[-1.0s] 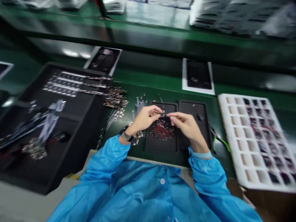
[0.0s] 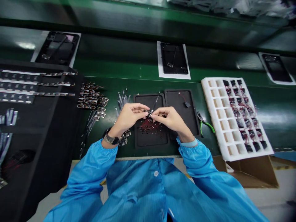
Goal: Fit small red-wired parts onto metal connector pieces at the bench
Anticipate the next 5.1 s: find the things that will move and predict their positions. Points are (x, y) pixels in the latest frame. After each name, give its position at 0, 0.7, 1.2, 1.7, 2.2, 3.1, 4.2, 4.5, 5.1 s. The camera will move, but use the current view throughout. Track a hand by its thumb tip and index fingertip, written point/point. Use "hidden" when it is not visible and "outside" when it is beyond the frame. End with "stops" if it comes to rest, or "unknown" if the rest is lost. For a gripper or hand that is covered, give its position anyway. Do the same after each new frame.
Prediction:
ribbon cable with small connector board: (153, 107) (153, 108) (153, 107) (154, 108) (153, 108) (126, 92) (127, 95) stops
left hand: (150, 114)/(150, 110) (150, 116)/(149, 113) (150, 115)/(148, 114) (151, 117)/(147, 115) (149, 114)/(147, 113) (120, 96)/(118, 96) (122, 96)/(121, 97) stops

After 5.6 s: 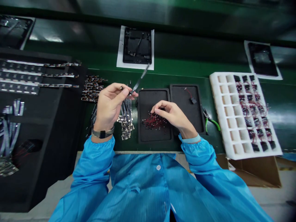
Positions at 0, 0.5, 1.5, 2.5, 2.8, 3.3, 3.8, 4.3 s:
ribbon cable with small connector board: (138, 83) (148, 106) (152, 105) (151, 106) (150, 107) (150, 108) (167, 92) (291, 39)
small red-wired part: hidden (163, 112) (152, 117) (151, 118) (151, 118) (151, 120) (162, 104) hidden
left hand: (131, 90)/(128, 91) (142, 105)/(145, 97) (150, 115)/(152, 116) (149, 115)/(151, 117) (149, 117)/(150, 118) (150, 118)/(150, 119) (163, 95)/(168, 90) (281, 40)/(287, 35)
right hand: (155, 111)/(155, 112) (162, 108)/(163, 109) (153, 119)/(154, 120) (151, 118)/(153, 120) (151, 120)/(152, 121) (151, 121)/(152, 122) (190, 97)/(191, 94) (192, 102)/(190, 102)

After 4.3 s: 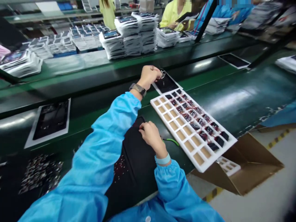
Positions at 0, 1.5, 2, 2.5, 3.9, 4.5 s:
ribbon cable with small connector board: hidden hidden (49, 169) (76, 147) (99, 148) (101, 151)
left hand: (159, 76)/(159, 75) (81, 191)/(81, 184) (37, 185)/(51, 172) (66, 158)/(72, 143) (97, 159)/(95, 160) (94, 162)/(97, 160)
right hand: (140, 130)/(140, 130) (110, 140)/(116, 136) unknown

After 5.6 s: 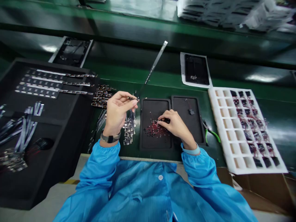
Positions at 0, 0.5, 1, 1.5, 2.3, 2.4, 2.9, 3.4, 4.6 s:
ribbon cable with small connector board: (148, 78) (148, 101) (146, 101) (145, 112) (153, 126) stops
small red-wired part: hidden hidden hidden (157, 117) (156, 122) (155, 122) stops
left hand: (138, 102)/(132, 98) (143, 104)/(139, 99) (139, 101)/(137, 100) (143, 105)/(141, 100) (152, 122)/(155, 121) (153, 122)/(155, 121) (153, 122)/(156, 122) (153, 122)/(155, 121) (153, 124)/(155, 125)
right hand: (158, 122)/(158, 121) (149, 115)/(153, 115) (152, 116)/(153, 115) (157, 118)/(158, 118) (156, 123)/(156, 124) (156, 123)/(156, 124) (156, 123)/(156, 125) (157, 122)/(156, 123) (156, 126)/(155, 127)

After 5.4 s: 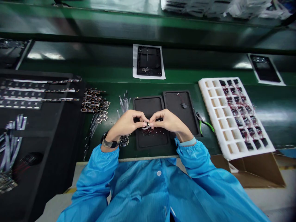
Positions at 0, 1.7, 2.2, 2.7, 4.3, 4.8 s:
ribbon cable with small connector board: (147, 127) hidden (288, 66) (279, 73) hidden hidden
right hand: (149, 125)/(149, 126) (169, 117)/(167, 118) unknown

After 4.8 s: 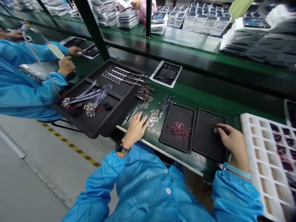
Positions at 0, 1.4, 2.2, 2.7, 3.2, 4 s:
circuit board panel with ribbon cables: (116, 75) (119, 76) (117, 69) (128, 72) (149, 76) (196, 129)
green-handled cutting pliers: (235, 159) (235, 159) (235, 159) (240, 167) (270, 168) (221, 157)
left hand: (147, 124)/(148, 116) (122, 86)/(118, 69) (120, 77)/(111, 77) unknown
right hand: (217, 129)/(216, 126) (237, 137)/(233, 135) (226, 155)/(233, 155) (230, 159)/(238, 163) (273, 164)/(258, 153) (215, 152)/(208, 152)

